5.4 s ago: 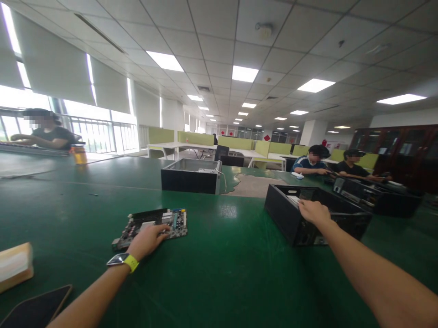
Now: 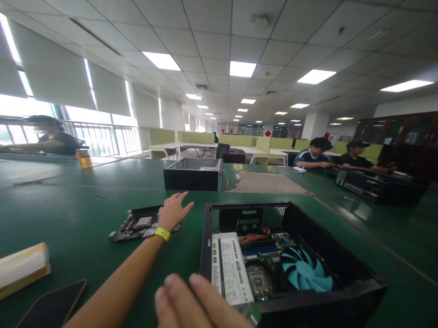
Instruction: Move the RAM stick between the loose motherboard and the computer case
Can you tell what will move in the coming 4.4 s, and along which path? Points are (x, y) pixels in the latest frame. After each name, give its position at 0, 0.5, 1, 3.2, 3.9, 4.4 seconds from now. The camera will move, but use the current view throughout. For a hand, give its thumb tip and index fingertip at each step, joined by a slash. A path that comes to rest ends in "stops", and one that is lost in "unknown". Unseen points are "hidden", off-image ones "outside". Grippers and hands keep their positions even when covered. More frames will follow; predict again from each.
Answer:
loose motherboard: (146, 224) (148, 223) (150, 222) (149, 223) (200, 249) (239, 283)
green RAM stick: hidden (247, 298) (278, 224) hidden (248, 223) hidden
black computer case with teal fan: (281, 262) (282, 257) (315, 223) (325, 207) stops
left hand: (192, 202)/(187, 193) (174, 228)/(168, 221) (174, 229)/(168, 223) (169, 227)/(165, 221) (216, 277)/(220, 271) (256, 298)/(254, 290)

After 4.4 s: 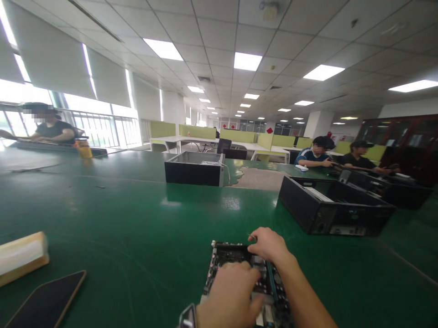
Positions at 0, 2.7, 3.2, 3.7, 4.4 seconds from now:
loose motherboard: (245, 282) (244, 283) (244, 283) (228, 270) (212, 258)
green RAM stick: hidden hidden (324, 240) (318, 210) (315, 194)
right hand: (253, 249)/(250, 243) (316, 256)/(313, 268) (341, 280)/(330, 286) (268, 229)/(272, 238) (308, 192)/(319, 198)

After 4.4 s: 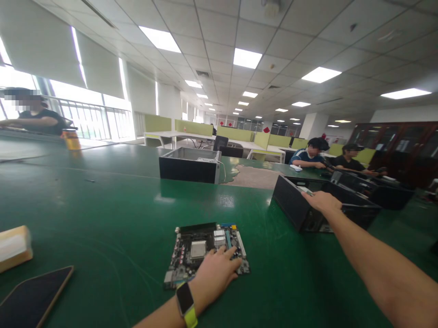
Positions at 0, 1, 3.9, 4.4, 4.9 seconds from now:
loose motherboard: (207, 253) (163, 224) (156, 224) stops
green RAM stick: (309, 193) (287, 222) hidden hidden hidden
black computer case with teal fan: (323, 205) (313, 229) (252, 269) stops
left hand: (237, 277)/(243, 266) (183, 240)/(192, 234) unknown
right hand: (303, 192)/(313, 197) (275, 218)/(284, 219) (254, 215)/(261, 215) (258, 246)/(249, 234) (253, 246)/(246, 235)

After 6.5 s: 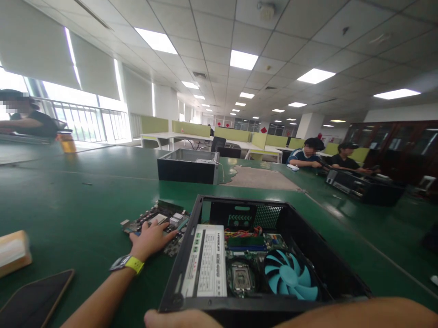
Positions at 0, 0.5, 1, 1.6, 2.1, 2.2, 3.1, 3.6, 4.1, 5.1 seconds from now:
loose motherboard: (159, 227) (164, 226) (165, 226) (164, 227) (165, 228) (170, 231) (222, 271) (222, 276) stops
green RAM stick: hidden hidden hidden hidden hidden (281, 233) (275, 244) (277, 275) stops
black computer case with teal fan: (278, 245) (292, 233) (317, 221) (324, 215) (325, 214) (326, 214) (328, 217) stops
left hand: (177, 231)/(170, 224) (177, 231)/(170, 224) (176, 231)/(171, 225) (175, 231)/(170, 224) (178, 233)/(173, 227) (181, 236)/(176, 229) (222, 289)/(223, 272) (197, 248)/(183, 261) (182, 246)/(169, 255) (184, 250)/(170, 260)

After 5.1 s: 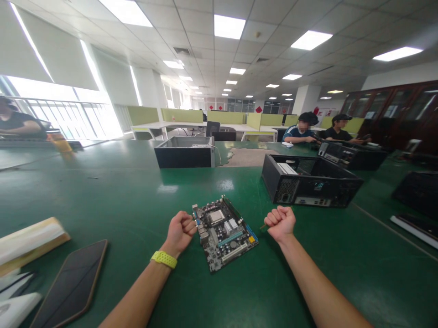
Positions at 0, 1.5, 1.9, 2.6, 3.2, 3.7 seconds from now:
loose motherboard: (223, 232) (223, 232) (223, 232) (225, 231) (224, 233) (226, 244)
left hand: (191, 215)/(181, 223) (203, 220)/(194, 226) (203, 219)/(192, 225) (217, 225)/(216, 219) (217, 235)/(220, 229) (214, 246)/(221, 238)
right hand: (280, 209)/(285, 219) (267, 209)/(274, 221) (275, 209)/(279, 220) (268, 209)/(266, 215) (252, 211)/(249, 218) (250, 211)/(249, 215)

